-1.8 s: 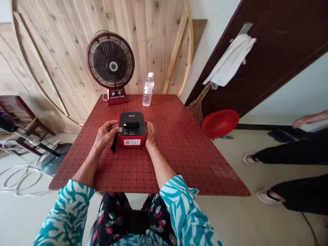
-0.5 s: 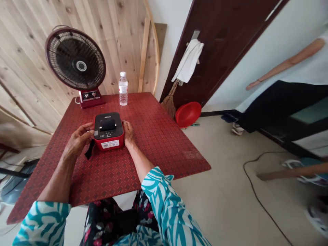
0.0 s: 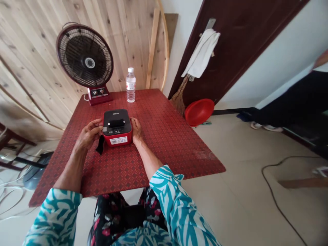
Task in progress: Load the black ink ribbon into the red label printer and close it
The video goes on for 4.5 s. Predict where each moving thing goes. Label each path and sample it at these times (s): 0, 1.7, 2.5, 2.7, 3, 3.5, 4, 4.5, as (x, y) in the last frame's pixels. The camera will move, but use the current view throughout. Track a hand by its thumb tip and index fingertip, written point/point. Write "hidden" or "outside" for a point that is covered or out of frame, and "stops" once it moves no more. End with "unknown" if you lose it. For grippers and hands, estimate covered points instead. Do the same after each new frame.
black ink ribbon roll: hidden (116, 117) (115, 120) (115, 121) (113, 115) (100, 118) (90, 121) (90, 121)
black ink ribbon roll: (100, 143) (100, 143) (100, 143) (100, 143) (100, 143) (100, 143) (97, 130) (81, 124)
left hand: (104, 128)/(102, 121) (105, 120)/(106, 117) unknown

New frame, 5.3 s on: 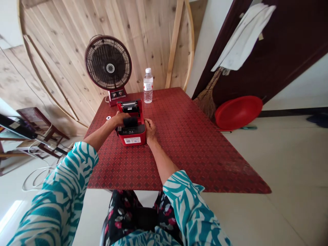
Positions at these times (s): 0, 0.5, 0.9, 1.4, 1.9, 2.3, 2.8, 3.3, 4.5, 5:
left hand: (128, 125)/(131, 126) (128, 127)/(128, 129) (126, 127)/(127, 130) (123, 127)/(121, 128) (117, 125)/(125, 126) (114, 124)/(115, 122) (119, 128)/(118, 125) (120, 129)/(118, 125) (128, 124)/(132, 122) (126, 123)/(133, 122)
right hand: (145, 121)/(142, 120) (146, 121)/(143, 120) (145, 103)/(140, 103) (147, 113)/(140, 116) (147, 118)/(140, 120) (149, 118)/(145, 116) (147, 118)/(142, 118) stops

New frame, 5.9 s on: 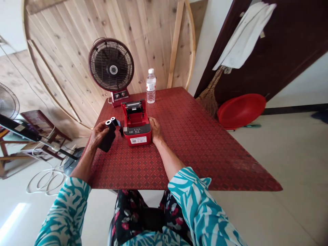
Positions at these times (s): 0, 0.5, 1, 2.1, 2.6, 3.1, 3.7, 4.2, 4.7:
black ink ribbon roll: (114, 122) (114, 122) (110, 119) (133, 125) (137, 127) (134, 119) hidden hidden hidden
left hand: (111, 127)/(110, 123) (110, 127)/(110, 124) (112, 121)/(109, 119) (132, 124)/(137, 125) (133, 126)/(136, 127) (132, 129)/(135, 128) (125, 127)/(129, 127) (116, 124)/(116, 122) (125, 130)/(124, 134)
right hand: (150, 119)/(146, 118) (150, 119)/(146, 118) (150, 119)/(146, 118) (149, 119)/(145, 118) (149, 120)/(146, 118) (147, 102)/(142, 103) (151, 117)/(144, 118) (152, 117)/(148, 114) (151, 118)/(145, 117)

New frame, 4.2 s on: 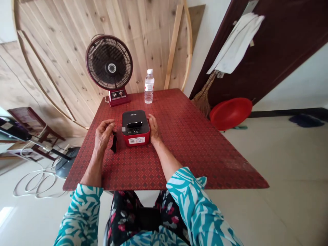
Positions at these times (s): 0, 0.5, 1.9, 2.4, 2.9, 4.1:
black ink ribbon roll: hidden hidden (133, 122) (134, 118) (132, 124) (104, 121)
left hand: (114, 124)/(114, 122) (124, 130)/(122, 134) (126, 130)/(123, 133) (125, 119)/(127, 118) (131, 125)/(134, 126) (107, 122)/(101, 120)

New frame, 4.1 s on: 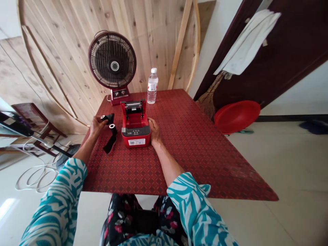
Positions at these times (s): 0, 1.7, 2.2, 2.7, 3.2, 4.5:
black ink ribbon roll: (113, 130) (136, 123) (139, 124) (133, 120) hidden hidden
left hand: (108, 120)/(102, 118) (129, 123)/(132, 125) (133, 128)/(133, 129) (129, 129)/(133, 129) (124, 126)/(126, 121) (126, 132)/(126, 127)
right hand: (150, 120)/(146, 118) (148, 119)/(145, 117) (149, 120)/(145, 118) (147, 101)/(142, 103) (154, 115)/(144, 117) (152, 119)/(147, 117)

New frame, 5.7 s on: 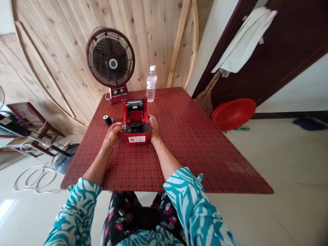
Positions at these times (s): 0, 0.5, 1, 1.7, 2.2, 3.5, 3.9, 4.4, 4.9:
black ink ribbon roll: (107, 120) (107, 120) (107, 120) (107, 120) (107, 120) (126, 114) (133, 122) (135, 124) (134, 118)
black ink ribbon roll: (135, 125) (135, 123) (134, 120) (133, 117) (114, 111) hidden hidden (116, 116) (116, 116)
left hand: (123, 126)/(121, 125) (132, 121)/(134, 120) unknown
right hand: (151, 117)/(147, 115) (150, 117)/(146, 115) (149, 116)/(146, 114) (149, 116)/(145, 115) (149, 117)/(145, 115) (149, 117)/(145, 115) (148, 117)/(145, 115) (149, 117)/(145, 115) (146, 102)/(142, 102)

